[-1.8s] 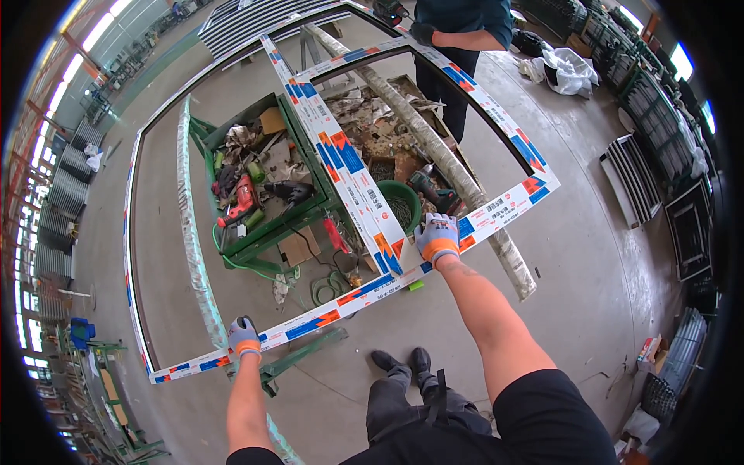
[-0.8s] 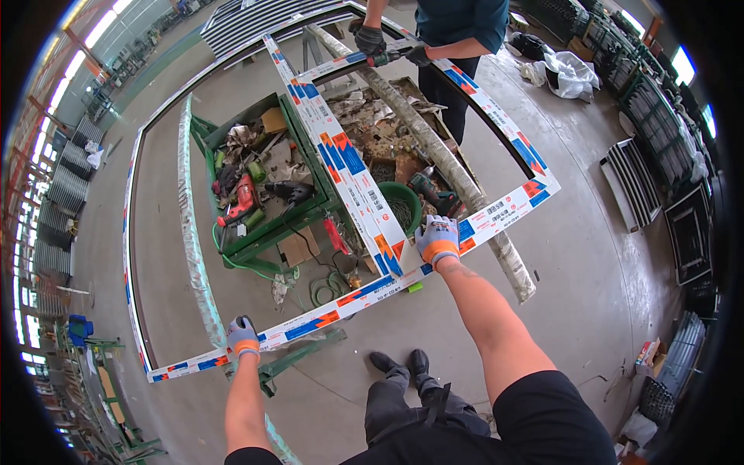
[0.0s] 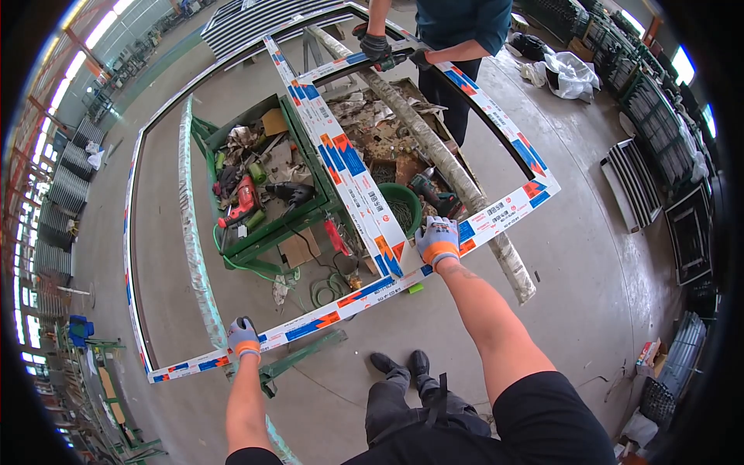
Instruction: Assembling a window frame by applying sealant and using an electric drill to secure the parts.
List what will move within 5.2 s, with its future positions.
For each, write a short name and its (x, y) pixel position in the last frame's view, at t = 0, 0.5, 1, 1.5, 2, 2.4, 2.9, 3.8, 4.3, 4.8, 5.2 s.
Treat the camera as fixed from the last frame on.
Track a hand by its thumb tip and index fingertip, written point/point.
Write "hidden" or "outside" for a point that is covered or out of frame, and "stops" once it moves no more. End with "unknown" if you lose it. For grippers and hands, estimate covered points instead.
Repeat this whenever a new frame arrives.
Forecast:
red-handled caulking gun: (336, 239) (336, 239) (336, 239) (336, 239) (336, 239) (336, 239) (350, 234) (372, 255) (452, 247) (479, 223) (473, 235)
right hand: (418, 230)/(430, 225) (419, 230)/(429, 225) (418, 230)/(429, 225) (423, 228)/(432, 224) (431, 223)/(437, 219) (327, 222)/(335, 201) (350, 240)/(355, 242) (447, 318)/(435, 286) (510, 320)/(501, 286) (518, 311)/(520, 283) (501, 307)/(506, 285)

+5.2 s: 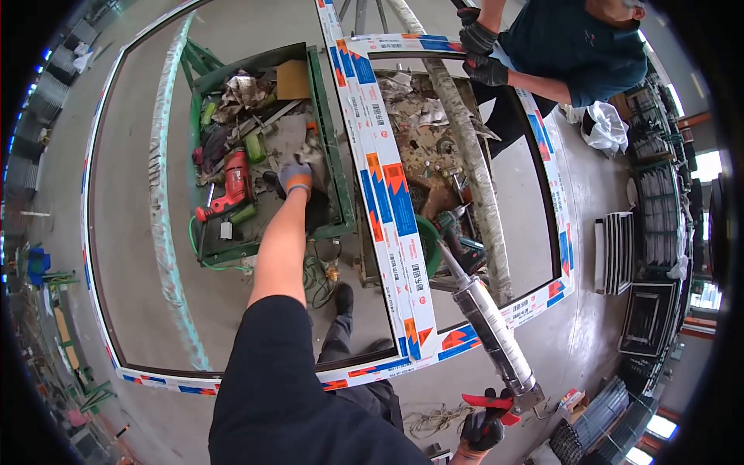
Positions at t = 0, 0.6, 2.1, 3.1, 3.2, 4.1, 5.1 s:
red-handled caulking gun: (494, 331) (472, 333) (488, 392) (514, 384) stops
stained white rag: (308, 155) (311, 258) (370, 363) (465, 453) (475, 463) outside outside
left hand: (306, 165)/(295, 159) (300, 262)/(290, 228) (332, 333)/(356, 331) (485, 440)/(490, 422) (497, 452)/(499, 434) outside/(493, 461) outside/(501, 452)
right hand: (498, 420)/(504, 390) (497, 418)/(500, 380) (502, 450)/(506, 425) (506, 448)/(512, 428) (506, 450)/(512, 428) (502, 443)/(504, 425) (503, 435)/(507, 419)

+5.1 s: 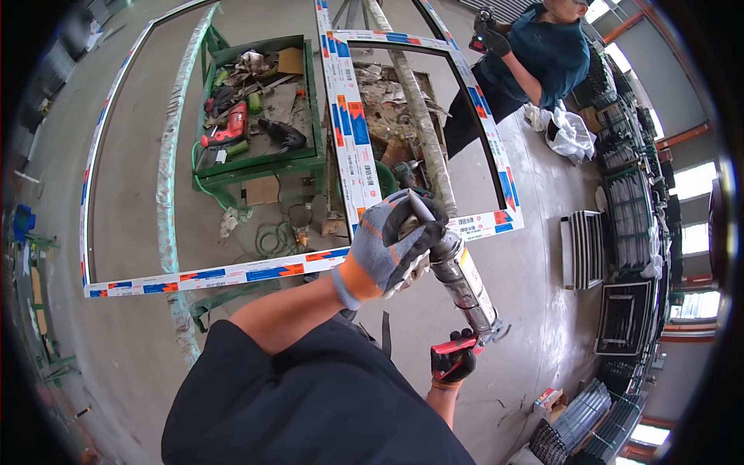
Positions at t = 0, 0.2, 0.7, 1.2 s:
red-handled caulking gun: (463, 281) (457, 286) (441, 302) (438, 307)
stained white rag: (412, 267) (430, 253) (479, 288) (483, 289)
left hand: (440, 226)/(437, 221) (465, 255)/(456, 239) (478, 277)/(471, 265) (483, 283)/(474, 269)
right hand: (468, 347)/(469, 328) (461, 338)/(449, 323) (437, 337)/(417, 330) (434, 335)/(414, 331)

